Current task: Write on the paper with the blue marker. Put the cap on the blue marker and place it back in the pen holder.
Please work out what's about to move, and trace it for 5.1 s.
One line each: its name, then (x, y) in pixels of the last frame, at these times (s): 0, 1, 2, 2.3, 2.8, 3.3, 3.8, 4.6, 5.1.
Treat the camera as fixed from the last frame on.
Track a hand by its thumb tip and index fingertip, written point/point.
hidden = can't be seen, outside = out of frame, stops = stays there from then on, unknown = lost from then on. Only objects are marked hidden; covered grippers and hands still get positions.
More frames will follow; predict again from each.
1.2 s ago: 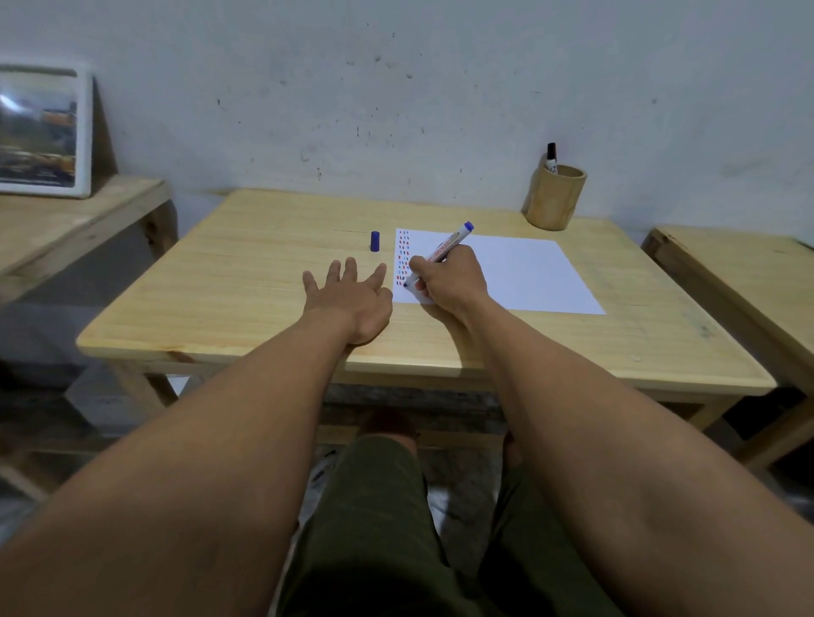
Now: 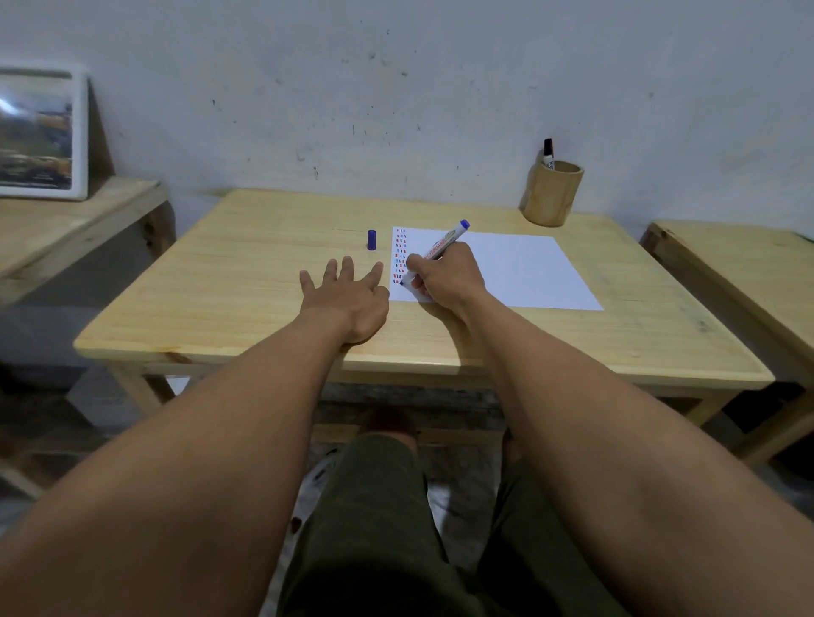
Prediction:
blue marker with white barrel: (435, 252) (451, 218) (472, 163) (472, 162) (491, 155) (493, 169) (514, 171) (584, 129) (567, 164)
blue marker cap: (371, 239) (374, 234) (425, 155) (429, 144) (457, 128) (481, 125) (507, 123) (596, 87) (573, 136)
left hand: (375, 285)/(376, 258) (372, 241)/(374, 215) (411, 145)/(422, 142) (417, 131)/(427, 128) (442, 120)/(451, 118) (477, 109)/(486, 104) (501, 112)/(508, 103) (556, 201)/(526, 157) (564, 201)/(545, 183)
right hand: (413, 262)/(418, 274) (441, 216)/(434, 225) (476, 160)/(472, 166) (475, 159)/(476, 164) (493, 160)/(495, 159) (492, 165)/(492, 166) (514, 164)/(511, 163) (587, 123)/(587, 117) (571, 156)/(570, 168)

